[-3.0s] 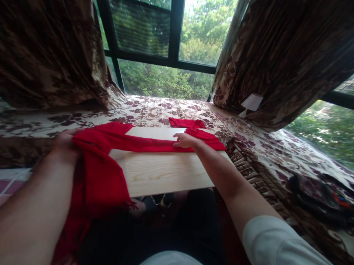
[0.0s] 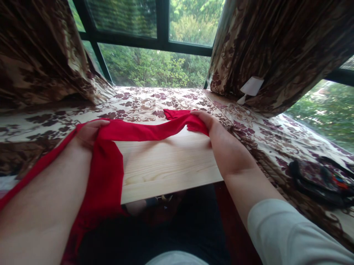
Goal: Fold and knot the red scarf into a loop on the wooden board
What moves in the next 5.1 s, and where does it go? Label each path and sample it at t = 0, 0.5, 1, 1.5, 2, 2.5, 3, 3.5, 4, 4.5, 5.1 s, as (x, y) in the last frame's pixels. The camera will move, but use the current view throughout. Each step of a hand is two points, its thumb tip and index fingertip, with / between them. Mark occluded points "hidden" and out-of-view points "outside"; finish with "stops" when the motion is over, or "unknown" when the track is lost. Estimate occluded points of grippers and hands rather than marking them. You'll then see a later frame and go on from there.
long red fringed scarf: (158, 132) (161, 132) (157, 133) (155, 128) (157, 128) (156, 129) (157, 129) (160, 129) (161, 129) (164, 129) (167, 128)
left hand: (109, 123)/(114, 123) (123, 139)/(118, 140) (154, 138)/(153, 130) (152, 136)/(153, 126) (114, 148)/(106, 140) (130, 152)/(130, 144) (133, 141)/(128, 134) (138, 132)/(139, 131) (139, 130)/(137, 129) (146, 126)/(144, 127) (143, 137)/(146, 135)
right hand: (190, 110)/(186, 118) (191, 126)/(194, 127) (158, 139)/(158, 128) unknown

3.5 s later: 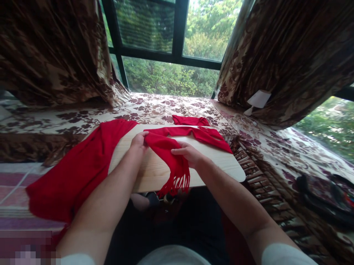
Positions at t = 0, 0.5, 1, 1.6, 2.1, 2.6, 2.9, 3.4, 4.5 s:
left hand: (151, 133)/(152, 132) (152, 132)/(150, 131) (158, 128)/(156, 129) (154, 138)/(157, 137) (162, 136)/(157, 136) (162, 139)/(156, 135) (162, 139)/(157, 133) (160, 141)/(155, 127) (190, 169)/(191, 165)
right hand: (170, 154)/(165, 146) (161, 166)/(157, 160) (167, 165)/(163, 159) (187, 159)/(184, 154) (197, 149)/(192, 149) (184, 170)/(190, 165) (190, 161)/(190, 164) (199, 159)/(197, 157) (203, 158)/(202, 160)

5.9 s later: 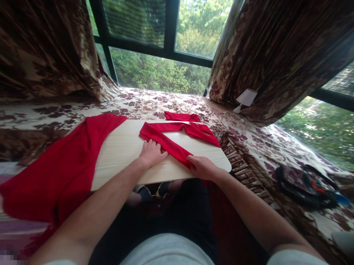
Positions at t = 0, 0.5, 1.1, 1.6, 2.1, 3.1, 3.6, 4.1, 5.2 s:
long red fringed scarf: (168, 127) (168, 127) (168, 128) (168, 127) (169, 128) (168, 129) (167, 128) (170, 127) (189, 127)
left hand: (168, 152)/(160, 144) (148, 135)/(145, 130) (145, 131)/(143, 130) stops
right hand: (191, 166)/(189, 165) (192, 166)/(189, 165) (193, 167)/(189, 164) (200, 167)/(195, 167) (206, 175)/(204, 171) (194, 130)/(193, 129) (193, 128)/(191, 125) (189, 121)/(190, 119) (199, 121)/(199, 123)

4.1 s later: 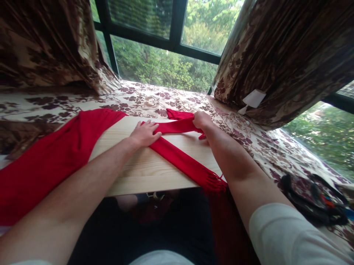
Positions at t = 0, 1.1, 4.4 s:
long red fringed scarf: (171, 127) (193, 128) (189, 128)
left hand: (161, 133)/(159, 125) (190, 136)/(187, 126) (186, 137)/(182, 127)
right hand: (193, 121)/(194, 119) (204, 122)/(204, 124) (214, 132)/(212, 134)

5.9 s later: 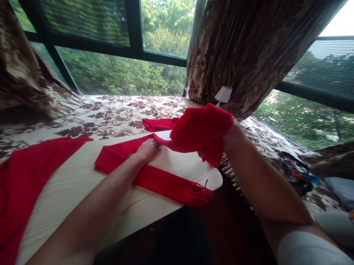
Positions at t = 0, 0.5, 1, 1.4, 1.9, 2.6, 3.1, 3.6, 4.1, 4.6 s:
long red fringed scarf: (173, 143) (155, 156) (149, 161) (146, 163) (148, 166) (149, 168) (150, 165) (150, 165) (147, 168) (146, 169)
right hand: (210, 111)/(193, 120) (172, 140)/(163, 133) unknown

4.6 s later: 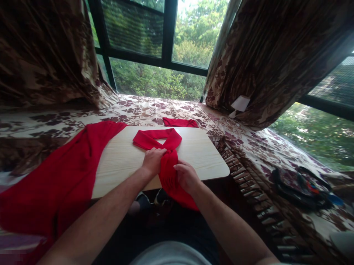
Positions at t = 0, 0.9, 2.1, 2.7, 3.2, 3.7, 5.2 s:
long red fringed scarf: (171, 147) (168, 148) (168, 149) (163, 149) (163, 148) (161, 145) (172, 147)
left hand: (167, 158)/(167, 154) (163, 154)/(163, 153) (162, 154)/(163, 154) (159, 148)/(161, 148) (159, 147)/(160, 147) (158, 148)/(159, 149) (168, 157)/(170, 149)
right hand: (172, 165)/(166, 161) (168, 180)/(169, 175) (236, 125)/(237, 124) (219, 135)/(219, 134) (191, 153)/(188, 146) (169, 155)/(172, 154) (177, 165)/(177, 166)

